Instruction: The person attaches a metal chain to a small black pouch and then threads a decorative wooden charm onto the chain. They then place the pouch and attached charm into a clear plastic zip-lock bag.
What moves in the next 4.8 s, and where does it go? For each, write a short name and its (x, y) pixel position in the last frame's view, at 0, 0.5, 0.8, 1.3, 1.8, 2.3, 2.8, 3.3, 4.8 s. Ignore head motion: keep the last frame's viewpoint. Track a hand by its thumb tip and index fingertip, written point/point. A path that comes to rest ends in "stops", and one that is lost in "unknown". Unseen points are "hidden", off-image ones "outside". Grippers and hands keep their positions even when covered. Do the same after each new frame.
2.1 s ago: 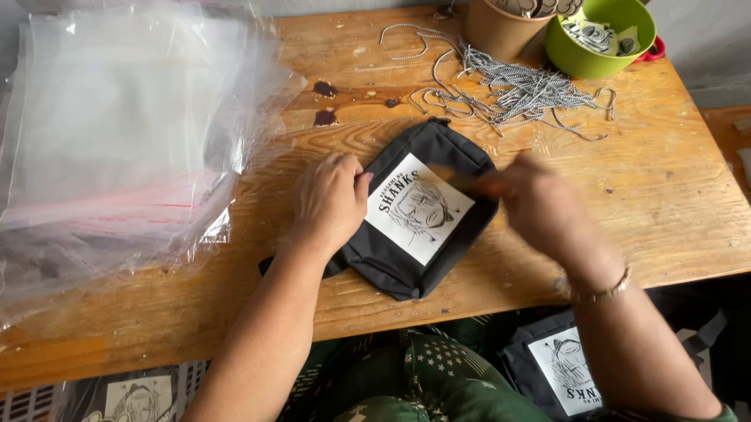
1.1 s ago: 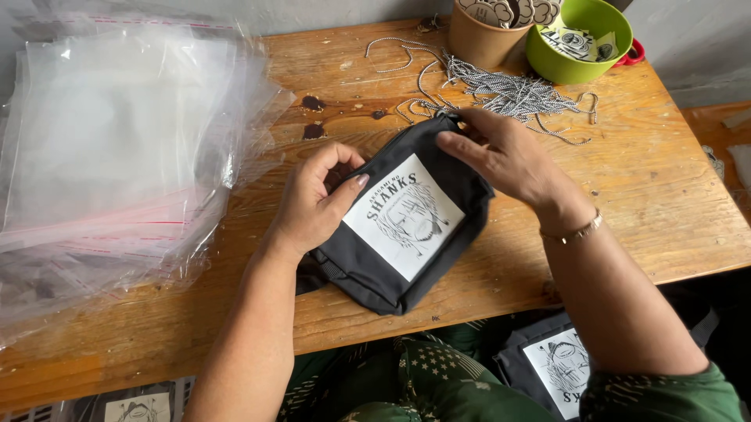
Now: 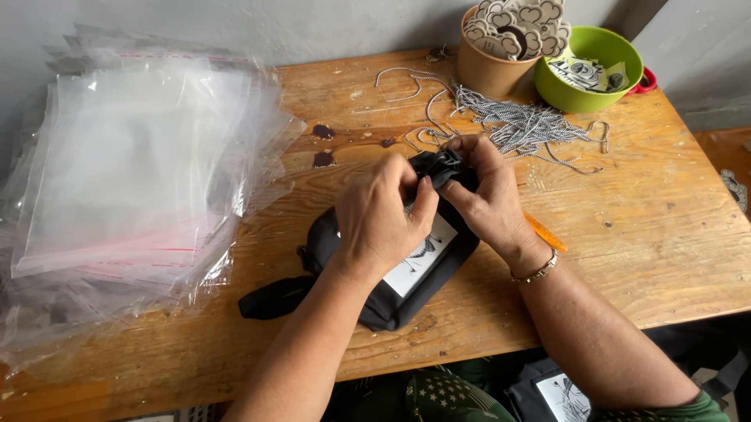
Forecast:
black pouch with Shanks print: (397, 244) (385, 260) (387, 252) (383, 243) (379, 251) (375, 250) (379, 250) (379, 251) (379, 244)
left hand: (428, 180)/(410, 187) (428, 180)/(422, 180) (427, 174)/(423, 190) (444, 190)/(444, 195) (444, 198)/(431, 212) (434, 200)/(428, 206) (442, 198)/(431, 180) (446, 191)/(418, 183) (434, 193)/(425, 191)
right hand: (437, 182)/(446, 148) (426, 188)/(438, 145) (425, 190)/(443, 160) (450, 177)/(439, 168) (449, 177)/(438, 177) (441, 172)/(436, 168) (452, 179)/(426, 165) (453, 197)/(429, 161) (439, 189)/(434, 175)

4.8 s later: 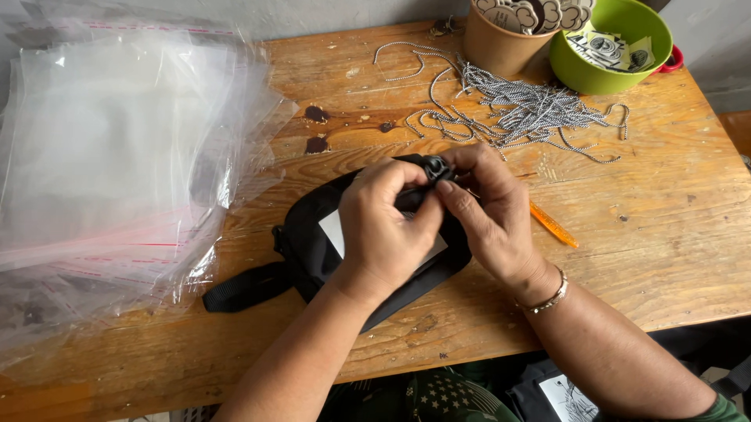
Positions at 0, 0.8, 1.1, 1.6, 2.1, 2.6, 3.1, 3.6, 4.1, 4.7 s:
black pouch with Shanks print: (375, 243) (396, 247) (400, 262) (396, 264) (395, 265) (397, 265) (393, 262) (387, 265) (404, 263) (406, 267)
left hand: (437, 187)/(427, 185) (434, 187)/(439, 176) (433, 193)/(447, 183) (429, 184)/(436, 192) (435, 187)/(437, 190) (424, 185)/(424, 190) (417, 185)/(415, 192) (407, 182)/(409, 190) (381, 179)/(380, 188) (389, 174)/(382, 182)
right hand: (443, 182)/(437, 167) (453, 164)/(445, 159) (435, 177)/(442, 153) (439, 178)/(440, 160) (442, 186)/(440, 164) (443, 186)/(443, 171) (434, 205)/(435, 179) (428, 201)/(431, 183) (445, 191)/(442, 179) (443, 190)/(448, 154)

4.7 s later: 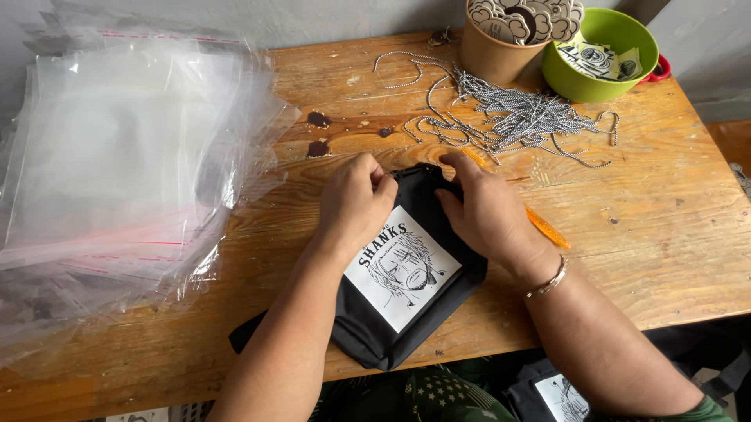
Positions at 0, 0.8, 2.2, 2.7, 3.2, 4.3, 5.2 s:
black pouch with Shanks print: (402, 267) (409, 276) (414, 254) stops
thin silver chain: hidden hidden hidden (453, 139) (442, 142) (513, 149) hidden
left hand: (387, 178)/(380, 185) (398, 181)/(394, 184) (414, 184)/(426, 174) (414, 189)/(419, 169) (431, 154)/(423, 123) (434, 158)/(436, 161) (495, 47)/(491, 36)
right hand: (439, 195)/(444, 160) (429, 202)/(420, 186) (473, 166)/(476, 155) (460, 152)/(463, 148) (452, 139)/(454, 135) (557, 71)/(558, 77) (509, 34)/(522, 37)

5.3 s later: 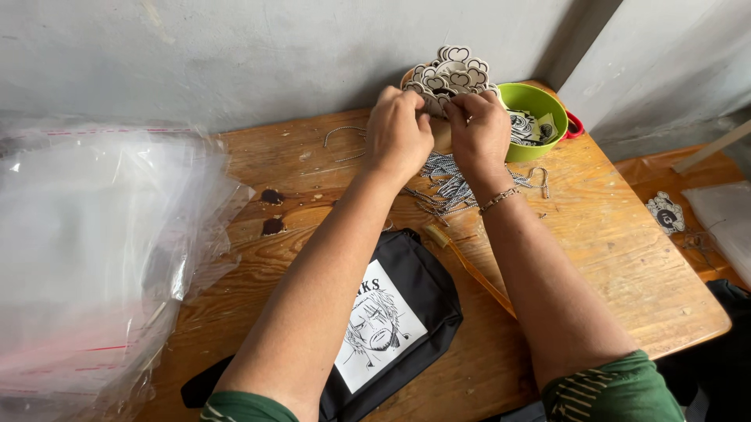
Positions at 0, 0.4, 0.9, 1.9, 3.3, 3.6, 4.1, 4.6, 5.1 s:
thin silver chain: hidden hidden (480, 76) (379, 160) (376, 163) (362, 172) (371, 173) (379, 167) (381, 165)
skull-and-crossbones charm: (435, 103) (441, 75) (416, 82) (342, 177) (353, 179) (350, 172) (370, 166) (375, 163) (381, 171)
left hand: (424, 115)/(423, 106) (422, 79)/(403, 38) (392, 95)/(397, 96) (328, 162)/(336, 153) (331, 174)/(341, 153) (335, 169)/(343, 157) (343, 173)/(362, 161) (354, 175)/(372, 152) (365, 186)/(383, 150)
right hand: (448, 105)/(449, 103) (469, 78)/(473, 77) (465, 90)/(471, 94) (393, 157)/(383, 154) (386, 158)/(383, 160) (370, 170)/(381, 176) (386, 161)/(387, 181) (382, 157)/(396, 164) (377, 153)/(400, 168)

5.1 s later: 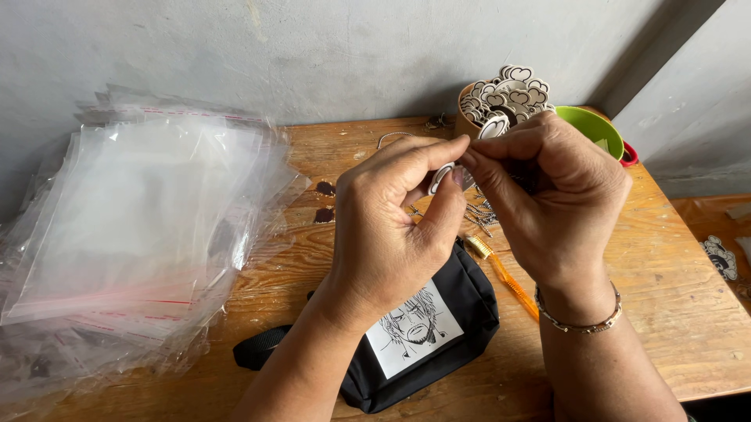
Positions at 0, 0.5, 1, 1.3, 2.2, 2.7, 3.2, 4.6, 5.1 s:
thin silver chain: (464, 157) (466, 157) (467, 152) (463, 147) (449, 143) (439, 143) (427, 178) (441, 255) (432, 233)
skull-and-crossbones charm: (466, 162) (477, 178) (473, 175) (471, 173) (449, 177) (436, 184) (441, 227) (433, 289) (430, 281)
left hand: (454, 171)/(473, 142) (467, 174)/(471, 147) (459, 167)/(462, 142) (458, 167)/(461, 143) (437, 143)/(456, 146) (432, 137)/(449, 166) (418, 154)/(409, 167) (420, 236)/(424, 241) (417, 226)/(427, 222)
right hand: (460, 147)/(482, 162) (465, 156)/(480, 163) (477, 145)/(479, 145) (472, 140)/(475, 144) (454, 143)/(465, 151) (444, 146)/(442, 140) (434, 203)/(432, 197) (456, 262)/(448, 258) (450, 248)/(446, 247)

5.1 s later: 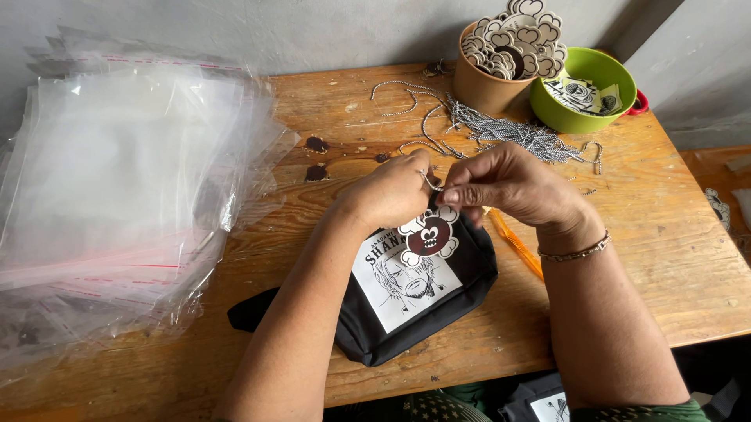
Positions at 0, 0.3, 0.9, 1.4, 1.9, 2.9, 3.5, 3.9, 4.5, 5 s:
thin silver chain: (432, 186) (447, 174) (438, 180) (442, 185) (438, 207) (446, 213) (423, 253) (423, 250) (418, 246) (416, 233)
skull-and-crossbones charm: (429, 237) (433, 232) (431, 226) (437, 239) (435, 239) (446, 255) (441, 279) (440, 270) (436, 266) (432, 257)
left hand: (415, 181)/(426, 177) (424, 178)/(425, 182) (423, 172)/(428, 175) (431, 167)/(430, 177) (423, 177)/(417, 193) (424, 156)/(418, 170) (423, 210)/(427, 202) (428, 199)/(427, 191) (400, 204)/(396, 200) (405, 181)/(404, 168)
right hand: (450, 202)/(446, 201) (450, 193)/(446, 185) (448, 195)/(448, 191) (443, 199)/(441, 197) (438, 212)/(438, 214) (452, 225)/(454, 229) (427, 264)/(432, 262) (428, 261)/(430, 255) (422, 260)/(425, 255) (419, 247)/(423, 244)

